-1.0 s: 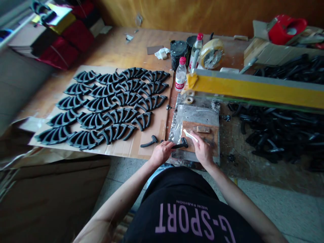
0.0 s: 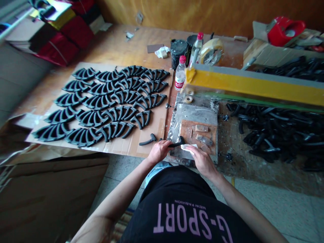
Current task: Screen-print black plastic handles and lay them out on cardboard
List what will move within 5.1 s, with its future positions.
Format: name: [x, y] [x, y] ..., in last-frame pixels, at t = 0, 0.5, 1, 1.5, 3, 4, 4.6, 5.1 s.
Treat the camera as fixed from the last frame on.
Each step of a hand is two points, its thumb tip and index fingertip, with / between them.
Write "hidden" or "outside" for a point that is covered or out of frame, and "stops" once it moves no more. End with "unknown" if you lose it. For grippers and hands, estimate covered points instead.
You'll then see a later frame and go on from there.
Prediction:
white wiping cloth: [189, 147] [191, 139] [181, 133] [190, 136] [182, 142] [189, 139] [182, 132] [181, 141]
black plastic handle: [176, 143] [168, 139] [173, 143] [153, 131] stops
black plastic handle: [148, 118] [148, 118] [148, 118] [147, 117] [173, 144] [160, 135] stops
black plastic handle: [143, 119] [143, 119] [143, 119] [143, 119] [143, 119] [141, 117] [177, 142] [174, 143]
left hand: [172, 148]/[172, 145] [165, 144]/[165, 141] [168, 147]/[170, 144] [151, 125]/[149, 123] [173, 148]/[174, 145] [147, 122]/[142, 122] [174, 148]/[172, 148] [174, 148]/[172, 147]
right hand: [193, 152]/[185, 147] [191, 139]/[192, 135] [184, 134]/[184, 136] [190, 135]/[190, 133] [189, 149]/[181, 142] [192, 137]/[191, 135] [190, 140]/[182, 131] [188, 147]/[178, 139]

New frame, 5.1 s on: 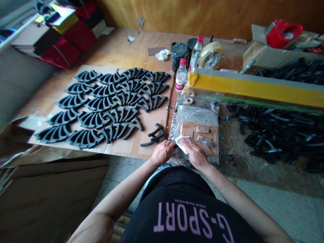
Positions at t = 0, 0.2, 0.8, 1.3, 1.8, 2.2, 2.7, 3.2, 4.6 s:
white wiping cloth: [182, 142] [181, 142] [191, 147] [194, 142] [196, 134] [183, 137] [182, 140] [191, 146] [186, 138]
black plastic handle: [175, 144] [175, 145] [156, 131] [156, 133] hidden hidden hidden hidden hidden
black plastic handle: [139, 124] [139, 124] [139, 124] [136, 121] [181, 143] [177, 144] [179, 143] [181, 142] hidden
black plastic handle: hidden hidden hidden hidden [141, 106] [141, 106] [141, 106] [141, 106] [137, 100]
left hand: [175, 149]/[173, 148] [175, 149]/[173, 148] [155, 135]/[153, 135] [143, 125]/[139, 123] [175, 147]/[179, 143] [175, 148]/[179, 146] [176, 148]/[178, 148] [175, 148]/[179, 145] [143, 105]/[142, 106]
right hand: [189, 148]/[179, 140] [188, 148]/[179, 141] [195, 143]/[192, 142] [196, 141]/[195, 138] [198, 136]/[196, 132] [188, 145]/[180, 137] [189, 148]/[180, 141] [193, 143]/[193, 140] [187, 133]/[188, 134]

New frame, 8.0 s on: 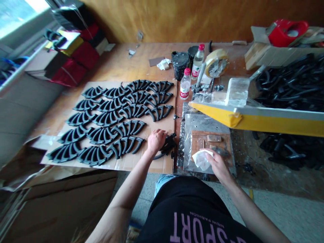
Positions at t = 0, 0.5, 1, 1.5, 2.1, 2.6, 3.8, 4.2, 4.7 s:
white wiping cloth: [201, 159] [207, 153] [197, 148] [198, 150] [199, 157] [205, 143] [206, 156] [211, 159] [230, 174]
black plastic handle: [151, 115] [151, 116] [188, 155] [189, 154] [190, 156] [172, 140] hidden hidden hidden
bunch of black plastic handles: hidden [166, 143] [166, 143] [166, 143] [166, 143] hidden [165, 138] [162, 134] [228, 134]
left hand: [166, 133]/[164, 132] [157, 122]/[155, 118] [185, 158]/[190, 155] [188, 159]/[191, 156] [187, 159]/[191, 156] [173, 150]/[176, 141] [165, 147]/[165, 136] [159, 143]/[161, 135] [218, 143]/[227, 129]
right hand: [205, 153]/[201, 150] [210, 149]/[208, 147] [200, 155]/[190, 145] [201, 159]/[192, 150] [197, 154]/[198, 152] [204, 139]/[208, 141] [205, 151]/[209, 153] [210, 154]/[213, 155] [229, 166]/[230, 167]

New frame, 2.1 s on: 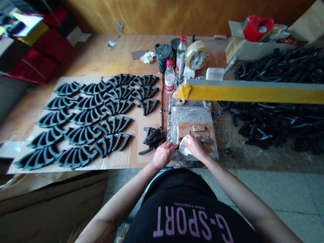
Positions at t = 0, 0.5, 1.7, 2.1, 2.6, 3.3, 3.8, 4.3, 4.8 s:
white wiping cloth: [185, 146] [190, 133] [191, 145] [195, 147] [211, 157] [200, 154] [208, 160] stops
black plastic handle: [176, 146] [159, 133] hidden hidden hidden hidden hidden hidden hidden
bunch of black plastic handles: [154, 138] hidden [152, 132] [149, 128] [208, 121] hidden hidden hidden hidden
bunch of black plastic handles: hidden hidden hidden hidden [160, 129] [155, 127] [181, 123] hidden hidden
black plastic handle: hidden hidden hidden hidden hidden hidden hidden [149, 144] [198, 119]
left hand: [174, 149]/[178, 146] [160, 142]/[162, 134] [153, 141]/[152, 130] [146, 138]/[148, 129] [200, 131]/[207, 116] [157, 136]/[153, 129] [178, 130]/[175, 131] [155, 141]/[151, 134] [194, 130]/[191, 123]
right hand: [183, 143]/[184, 141] [189, 129]/[192, 130] [190, 140]/[193, 141] [195, 142]/[198, 143] [210, 150]/[211, 151] [198, 147]/[200, 148] [207, 153]/[208, 155] stops

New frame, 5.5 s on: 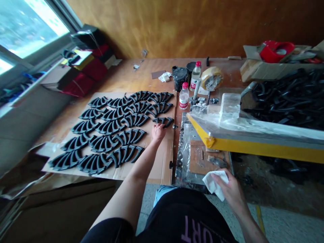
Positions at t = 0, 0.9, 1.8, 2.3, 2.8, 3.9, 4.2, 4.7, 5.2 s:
white wiping cloth: [215, 183] [196, 177] [192, 163] [193, 164] [212, 179] [203, 159] [193, 161] [194, 162] [215, 196]
black plastic handle: [158, 122] [151, 155] [187, 169] [186, 170] [190, 170] hidden hidden hidden hidden
black plastic handle: [164, 122] [159, 155] [158, 156] [158, 156] [158, 156] [177, 157] [185, 169] [186, 170] [190, 168]
black plastic handle: [169, 122] [165, 154] [167, 157] stops
left hand: [165, 129]/[166, 127] [155, 160]/[153, 156] [187, 175]/[188, 171] [187, 175]/[188, 172] [187, 176]/[188, 171] [174, 163]/[172, 160] [187, 174]/[185, 173] [187, 174]/[185, 174] [191, 173]/[189, 171]
right hand: [213, 174]/[216, 176] [192, 169]/[196, 170] [198, 167]/[188, 159] [198, 175]/[188, 164] [216, 174]/[210, 169] [208, 165]/[203, 157] [196, 169]/[186, 159] [198, 174]/[188, 163] [216, 185]/[209, 181]

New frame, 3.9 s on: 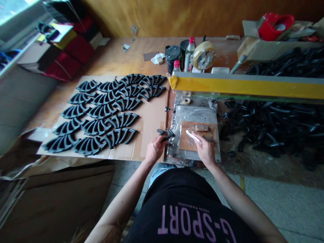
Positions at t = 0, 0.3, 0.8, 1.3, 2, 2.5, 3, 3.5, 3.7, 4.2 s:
white wiping cloth: [192, 136] [183, 139] [183, 140] [200, 166] [198, 145] [181, 139] [185, 143] [203, 167] [204, 170] [186, 160]
black plastic handle: [168, 136] [175, 146] [176, 147] [179, 144] hidden hidden hidden hidden hidden hidden
black plastic handle: [160, 132] [160, 132] [160, 132] [160, 132] [159, 135] [174, 146] [175, 147] [182, 142] [201, 133] hidden
left hand: [165, 141]/[164, 139] [177, 151]/[176, 150] [177, 150]/[175, 151] [180, 149]/[179, 148] [158, 139]/[157, 138] [175, 150]/[175, 147] [175, 150]/[175, 147] [184, 146]/[182, 145] [200, 140]/[201, 134] [164, 130]/[166, 130]
right hand: [196, 140]/[192, 134] [185, 145]/[176, 137] [187, 149]/[178, 141] [202, 157]/[196, 155] [201, 142]/[198, 139] [185, 147]/[177, 139] [187, 150]/[178, 143] [203, 157]/[198, 156] [204, 159]/[198, 159] [185, 150]/[183, 151]

